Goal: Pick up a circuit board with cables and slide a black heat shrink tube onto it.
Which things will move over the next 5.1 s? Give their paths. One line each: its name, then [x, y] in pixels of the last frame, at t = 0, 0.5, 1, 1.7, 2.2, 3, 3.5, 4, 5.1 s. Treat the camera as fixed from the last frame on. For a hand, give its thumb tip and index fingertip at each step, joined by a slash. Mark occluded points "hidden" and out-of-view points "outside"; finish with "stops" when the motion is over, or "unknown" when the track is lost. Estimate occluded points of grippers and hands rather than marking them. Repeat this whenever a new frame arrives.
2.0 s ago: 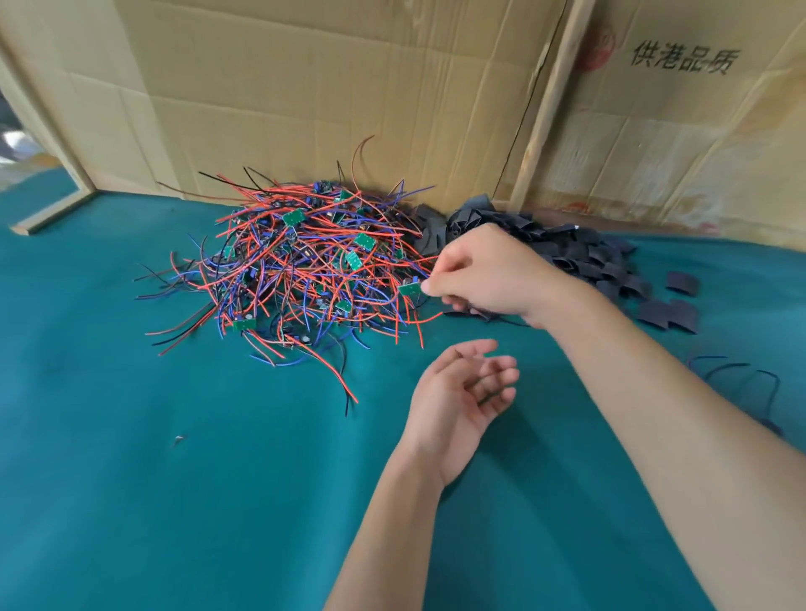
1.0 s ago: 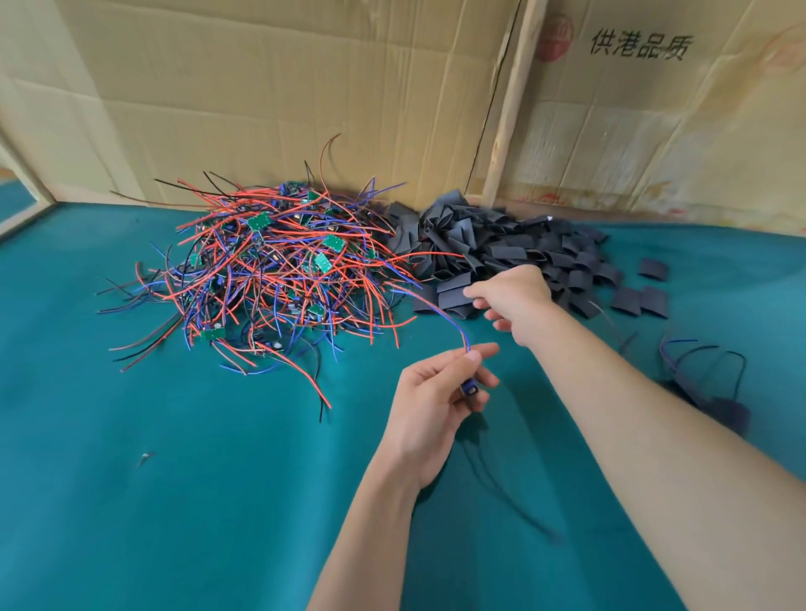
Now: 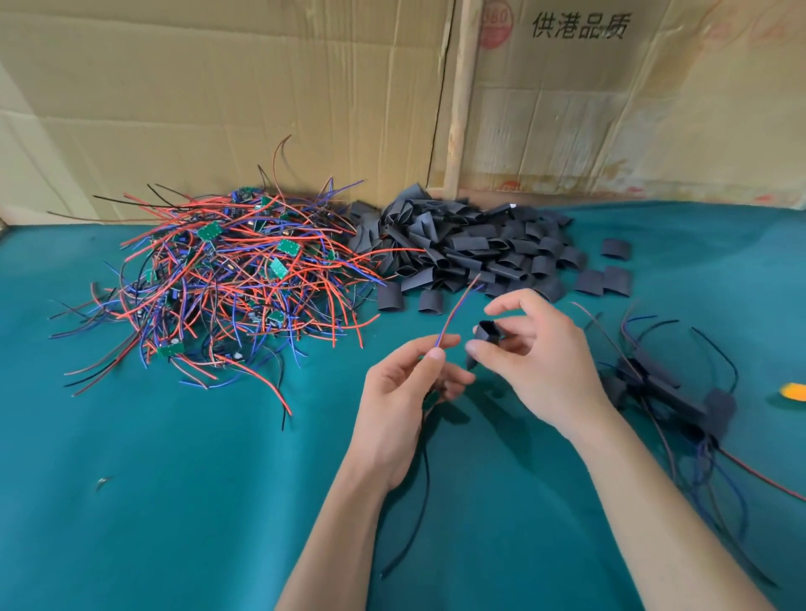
small green circuit board with wires: [433, 393] [440, 404] [447, 399] [442, 407] [434, 407] [462, 381] [460, 381] [451, 378] [478, 378]
black heat shrink tube: [487, 333] [547, 294] [540, 300] [463, 363] [452, 379] [479, 348] [484, 355] [468, 364] [478, 371]
left hand: [437, 351]/[460, 344] [445, 360]/[472, 359] [454, 366]/[476, 367] [446, 390]/[483, 378] [428, 382]/[468, 348] [458, 382]/[460, 376] [453, 371]/[456, 368] [438, 364]/[447, 363] [480, 383]/[492, 375]
right hand: [469, 349]/[488, 321] [561, 283]/[571, 286] [552, 284]/[560, 294] [450, 346]/[477, 335] [447, 392]/[440, 362] [484, 359]/[482, 347] [475, 378]/[468, 339] [454, 388]/[457, 350] [478, 338]/[459, 342]

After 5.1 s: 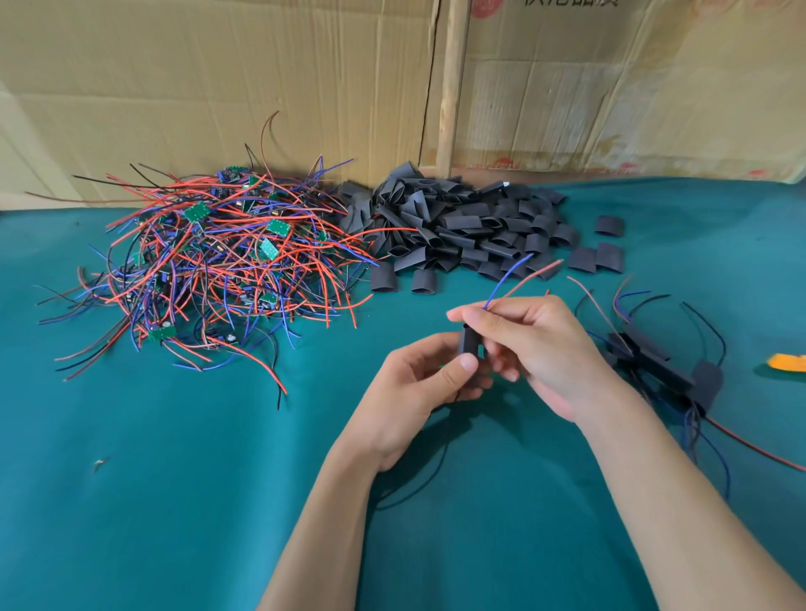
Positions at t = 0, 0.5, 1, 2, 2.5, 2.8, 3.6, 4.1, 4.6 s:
small green circuit board with wires: [470, 349] [489, 356] [632, 389] hidden hidden hidden [634, 391] stops
black heat shrink tube: [470, 343] [489, 353] [632, 389] hidden hidden hidden [634, 391] stops
small green circuit board with wires: hidden hidden hidden [326, 270] [397, 339] [401, 341] [430, 366] [419, 366] [431, 364]
black heat shrink tube: [423, 280] [423, 280] [423, 280] [423, 280] [423, 280] [420, 281] [469, 320] [424, 330] [444, 339]
left hand: [472, 357]/[485, 350] [478, 357]/[486, 356] [461, 355]/[475, 352] [425, 345]/[431, 331] [394, 324]/[407, 314] [405, 327]/[418, 313] [429, 354]/[449, 339] [431, 336]/[442, 350] [447, 345]/[459, 352]
right hand: [470, 312]/[451, 317] [486, 287]/[474, 302] [586, 332]/[608, 338] [331, 274]/[347, 278] [439, 394]/[453, 393] [418, 276]/[439, 276] [467, 330]/[466, 316] [431, 338]/[420, 329] [434, 358]/[446, 332]

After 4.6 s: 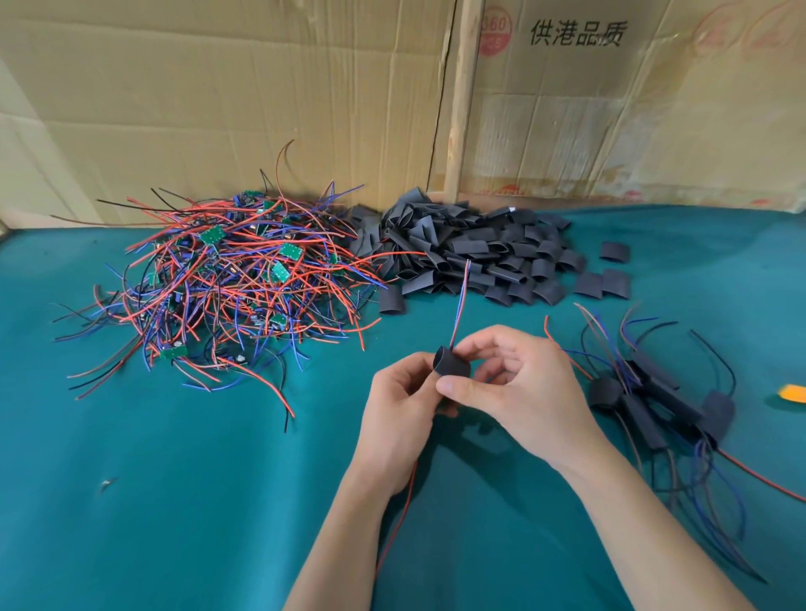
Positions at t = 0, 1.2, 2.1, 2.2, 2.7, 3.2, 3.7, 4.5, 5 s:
small green circuit board with wires: [438, 391] [449, 400] [455, 392] [450, 387] [461, 389] [468, 387] [501, 377] hidden hidden
black heat shrink tube: [451, 365] [538, 318] [458, 381] [450, 378] [461, 384] [468, 383] [502, 371] hidden hidden
left hand: [454, 372]/[467, 379] [465, 391]/[483, 400] [456, 373]/[491, 364] [447, 364]/[486, 361] [461, 370]/[493, 380] [466, 376]/[494, 383] [517, 407]/[511, 379] [423, 380]/[434, 366] [384, 355]/[377, 343]
right hand: [441, 386]/[454, 359] [533, 311]/[540, 306] [464, 356]/[465, 362] [468, 350]/[467, 356] [472, 339]/[473, 346] [488, 327]/[492, 334] [479, 383]/[498, 348] [354, 330]/[364, 322] [402, 341]/[408, 344]

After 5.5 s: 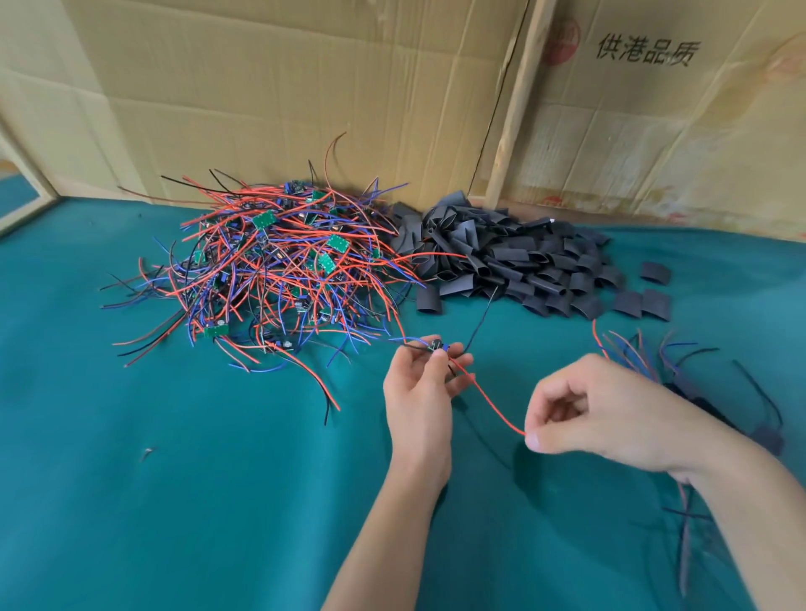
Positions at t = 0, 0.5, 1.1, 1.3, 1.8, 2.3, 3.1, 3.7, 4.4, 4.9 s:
small green circuit board with wires: [437, 349] [441, 348] [502, 321] [459, 350] [436, 349] [431, 368] [440, 375] [460, 388] [463, 390] [498, 389]
black heat shrink tube: [428, 299] [428, 299] [428, 299] [428, 299] [426, 294] [473, 333] [497, 382] [620, 313] [578, 316] [516, 349]
left hand: [438, 354]/[442, 345] [437, 344]/[450, 327] [460, 351]/[442, 338] [477, 354]/[473, 362] [436, 350]/[444, 336] [441, 350]/[449, 362] [446, 361]/[463, 363] [476, 377]/[487, 374] [479, 379]/[490, 377] [497, 377]/[490, 365]
right hand: [526, 448]/[536, 449] [429, 334]/[431, 323] [483, 308]/[483, 310] [438, 338]/[449, 334] [411, 301]/[443, 303] [480, 344]/[492, 347] [484, 380]/[502, 372] [631, 302]/[633, 301] [587, 310]/[598, 307] [529, 350]/[524, 337]

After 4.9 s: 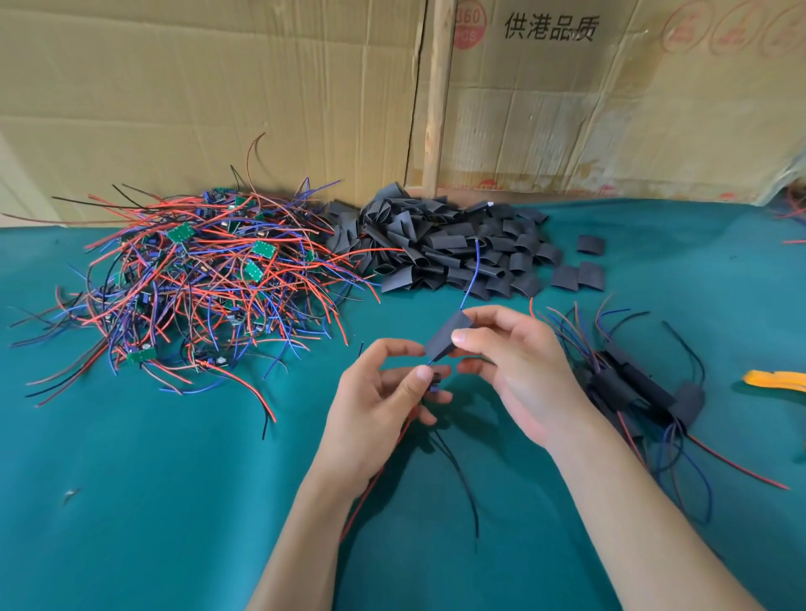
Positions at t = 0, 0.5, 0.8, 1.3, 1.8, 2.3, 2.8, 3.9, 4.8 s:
small green circuit board with wires: [431, 379] [439, 373] [440, 376] [438, 369] [434, 372] [434, 376] [556, 342] hidden hidden
black heat shrink tube: [448, 336] [467, 347] [466, 350] [474, 348] [458, 352] [440, 369] [559, 338] hidden hidden
left hand: [428, 367]/[422, 356] [438, 385]/[434, 374] [440, 383]/[429, 373] [431, 382]/[430, 374] [432, 379]/[428, 374] [439, 378]/[426, 370] [425, 375]/[441, 360] [335, 391]/[347, 361] [326, 342]/[323, 334]
right hand: [456, 337]/[453, 324] [476, 351]/[468, 331] [481, 355]/[467, 331] [484, 356]/[477, 336] [471, 357]/[465, 336] [456, 364]/[438, 342] [565, 325]/[547, 306] [326, 311]/[337, 301] [376, 391]/[396, 391]

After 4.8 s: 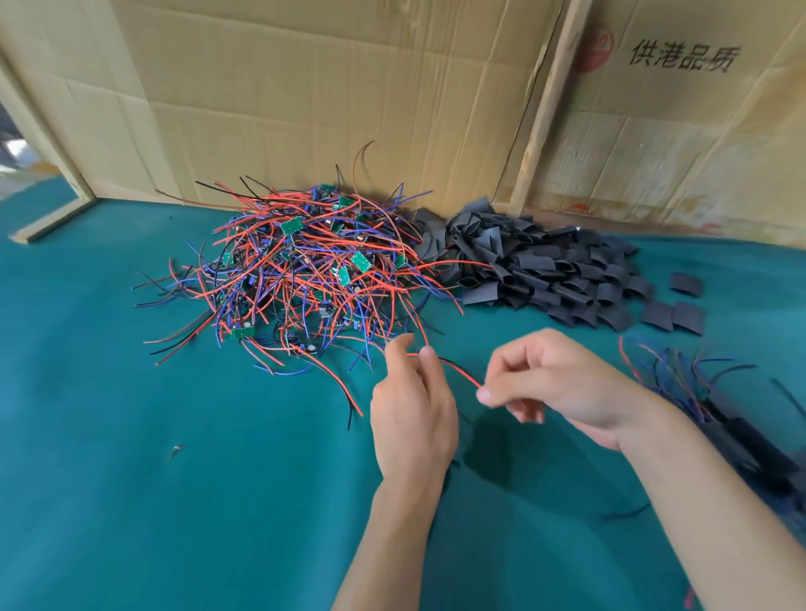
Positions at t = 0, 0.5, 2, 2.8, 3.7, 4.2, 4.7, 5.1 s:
small green circuit board with wires: [405, 353] [427, 354] [456, 348] [477, 380] [491, 402] [500, 409] [506, 407] [508, 389]
black heat shrink tube: [480, 294] [480, 294] [476, 292] [550, 336] [627, 319] [583, 330] [530, 371] [539, 370]
left hand: [423, 346]/[417, 338] [436, 354]/[431, 347] [452, 361]/[467, 329] [468, 364]/[488, 349] [482, 387]/[524, 385] [502, 395]/[528, 386] [492, 409]/[529, 374] [507, 404]/[516, 384]
right hand: [479, 403]/[498, 407] [492, 465]/[496, 464] [492, 298]/[498, 280] [539, 348]/[552, 352] [634, 316]/[648, 317] [593, 331]/[591, 320] [530, 380]/[537, 347] [548, 378]/[551, 344]

